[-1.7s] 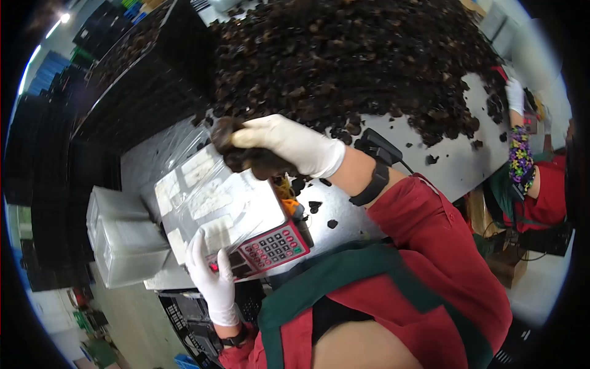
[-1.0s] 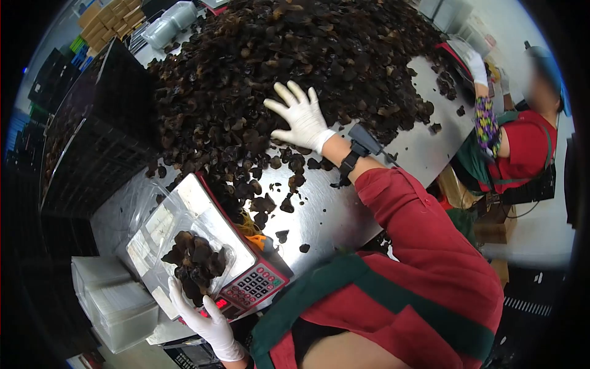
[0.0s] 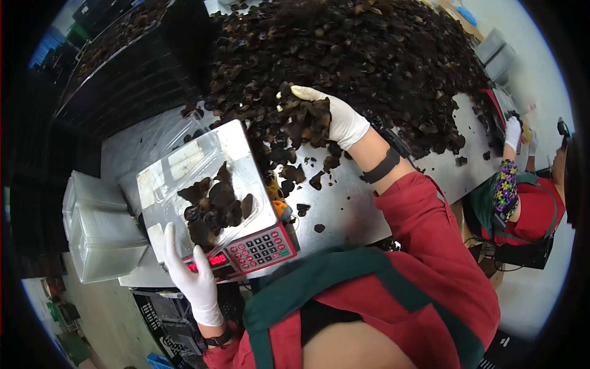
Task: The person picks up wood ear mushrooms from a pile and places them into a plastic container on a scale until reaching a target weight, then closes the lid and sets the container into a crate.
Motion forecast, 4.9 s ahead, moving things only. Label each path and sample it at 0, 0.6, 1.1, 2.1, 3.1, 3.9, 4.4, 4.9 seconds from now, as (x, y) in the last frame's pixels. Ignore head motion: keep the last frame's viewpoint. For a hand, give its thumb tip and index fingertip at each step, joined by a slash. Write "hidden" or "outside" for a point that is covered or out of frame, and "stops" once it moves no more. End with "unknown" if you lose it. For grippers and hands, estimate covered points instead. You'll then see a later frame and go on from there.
handful of wood ear mushrooms: (304, 118) (204, 195) (201, 201) hidden hidden hidden hidden hidden
dark wood ear mushroom piece: hidden hidden hidden hidden hidden (297, 108) (243, 113) (198, 167)
left hand: (191, 251)/(169, 230) (193, 215)/(184, 201) (192, 234)/(187, 230) (127, 290)/(119, 280) (208, 215)/(202, 200) (190, 192)/(187, 173) (200, 188)/(203, 172) (160, 210)/(157, 194)
right hand: (294, 84)/(281, 94) (170, 175)/(170, 188) (175, 188)/(178, 186) (422, 177)/(424, 178) (288, 140)/(284, 136) (288, 110)/(289, 104) (253, 111)/(248, 114) (196, 178)/(187, 161)

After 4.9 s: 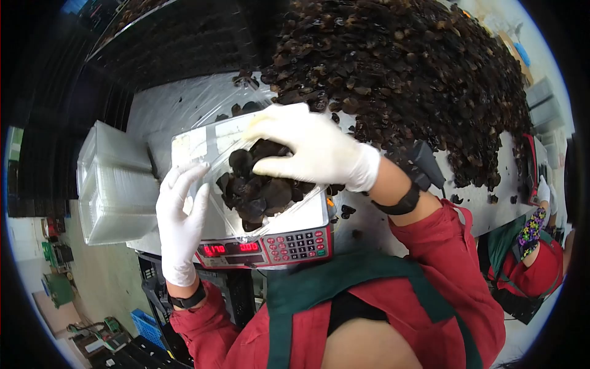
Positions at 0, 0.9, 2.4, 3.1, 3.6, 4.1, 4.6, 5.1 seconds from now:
clear plastic clamshell container: (256, 171) (258, 164) (222, 227) (196, 342) hidden hidden hidden hidden
clear plastic clamshell container: hidden hidden hidden hidden hidden hidden (233, 177) (250, 174)
left hand: (203, 188)/(203, 170) (181, 146)/(171, 135) (203, 306)/(183, 278) (206, 343)/(207, 341) (100, 229)/(96, 216) (86, 219)/(80, 217) (249, 230)/(256, 218) (282, 238)/(286, 220)
right hand: (261, 164)/(253, 141) (274, 127)/(263, 135) (246, 277)/(239, 218) (281, 220)/(269, 203) (370, 181)/(352, 172) (399, 100)/(390, 94) (384, 15)/outside (394, 96)/(392, 83)

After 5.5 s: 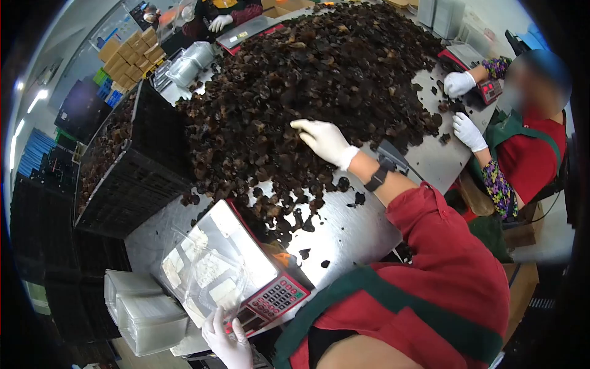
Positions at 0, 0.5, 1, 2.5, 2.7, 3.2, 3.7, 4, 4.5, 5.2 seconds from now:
clear plastic clamshell container: (207, 272) (211, 259) stops
brown wood ear mushroom piece: hidden (302, 153) (426, 222) hidden hidden hidden hidden hidden hidden hidden
handful of wood ear mushrooms: hidden hidden hidden hidden hidden hidden (287, 144) (268, 170) (215, 246) (230, 264)
left hand: (234, 319)/(220, 308) (229, 319)/(220, 310) (228, 309)/(224, 299) (235, 304)/(232, 297) (236, 306)/(232, 297) (233, 307)/(229, 298) (240, 308)/(234, 298) (239, 309)/(233, 300) (222, 285)/(207, 276) (228, 304)/(221, 304)
right hand: (302, 136)/(293, 126) (304, 145)/(301, 147) (419, 208)/(412, 200) (342, 175)/(325, 148) (287, 180)/(274, 158) (263, 152)/(252, 126) (278, 146)/(274, 139) (260, 168)/(249, 165) (191, 260)/(195, 262) (226, 268)/(211, 263)

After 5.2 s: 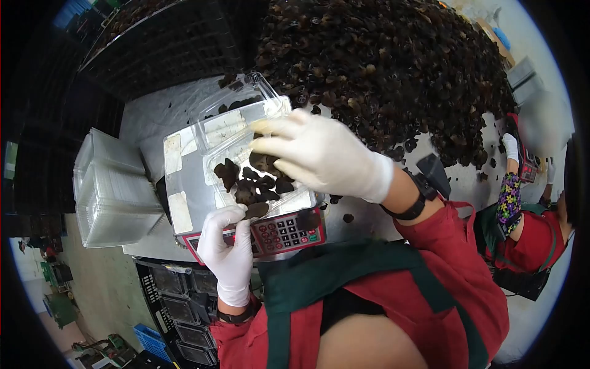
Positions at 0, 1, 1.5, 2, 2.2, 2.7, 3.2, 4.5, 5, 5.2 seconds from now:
handful of wood ear mushrooms: hidden hidden hidden hidden hidden hidden hidden (400, 127) (254, 191) hidden
left hand: (246, 220)/(241, 217) (274, 265)/(276, 253) (282, 262)/(274, 257) (228, 244)/(224, 233) (259, 189)/(254, 167) (261, 192)/(260, 173) unknown
right hand: (280, 173)/(263, 158) (419, 197)/(416, 184) (372, 176)/(366, 166) (376, 143)/(379, 114) (355, 150)/(353, 129) (366, 110)/(368, 94) (390, 125)/(387, 117) (402, 106)/(383, 99) (244, 172)/(233, 161) (239, 198)/(226, 171)

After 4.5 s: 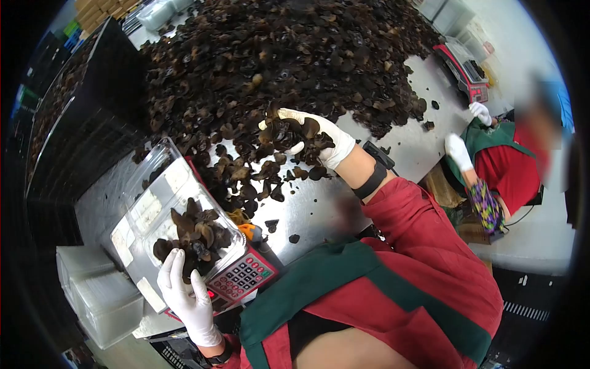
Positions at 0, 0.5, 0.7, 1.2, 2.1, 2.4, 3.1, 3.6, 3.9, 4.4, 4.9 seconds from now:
handful of wood ear mushrooms: (295, 137) (180, 268) hidden hidden hidden hidden hidden hidden hidden hidden hidden
left hand: (189, 272)/(178, 253) (167, 277)/(138, 253) (166, 284)/(139, 253) (169, 277)/(149, 250) (189, 263)/(170, 233) (206, 261)/(186, 230) (163, 271)/(147, 246) (163, 270)/(148, 250) (165, 275)/(147, 255) (166, 267)/(149, 247) (162, 279)/(146, 261)
right hand: (287, 114)/(265, 115) (164, 257)/(154, 250) (176, 275)/(155, 258) (212, 183)/(205, 163) (298, 122)/(286, 137) (296, 123)/(282, 133) (302, 124)/(302, 127) (396, 184)/(390, 170) (292, 160)/(285, 138) (314, 125)/(309, 126) (303, 151)/(294, 142)

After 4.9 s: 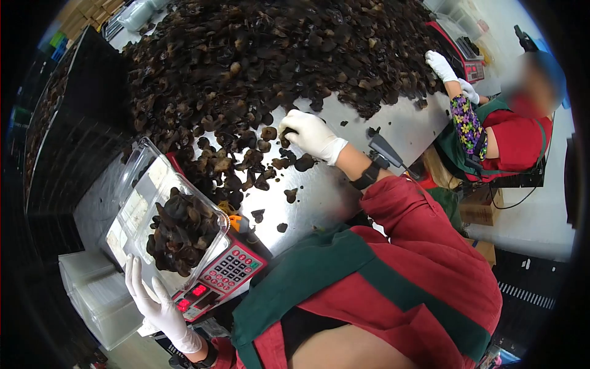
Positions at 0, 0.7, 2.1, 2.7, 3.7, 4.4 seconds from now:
brown wood ear mushroom piece: (287, 137) (203, 179) hidden hidden hidden hidden
brown wood ear mushroom piece: hidden hidden (160, 238) (265, 270) hidden hidden
left hand: (151, 277)/(135, 260) (155, 281)/(131, 264) (171, 256)/(164, 246) (263, 285)/(243, 267) (189, 265)/(166, 247) (181, 273)/(159, 254)
right hand: (286, 137)/(276, 128) (201, 179)/(191, 178) (167, 226)/(158, 216) (237, 247)/(227, 276) (320, 127)/(314, 126) (336, 101)/(326, 93)

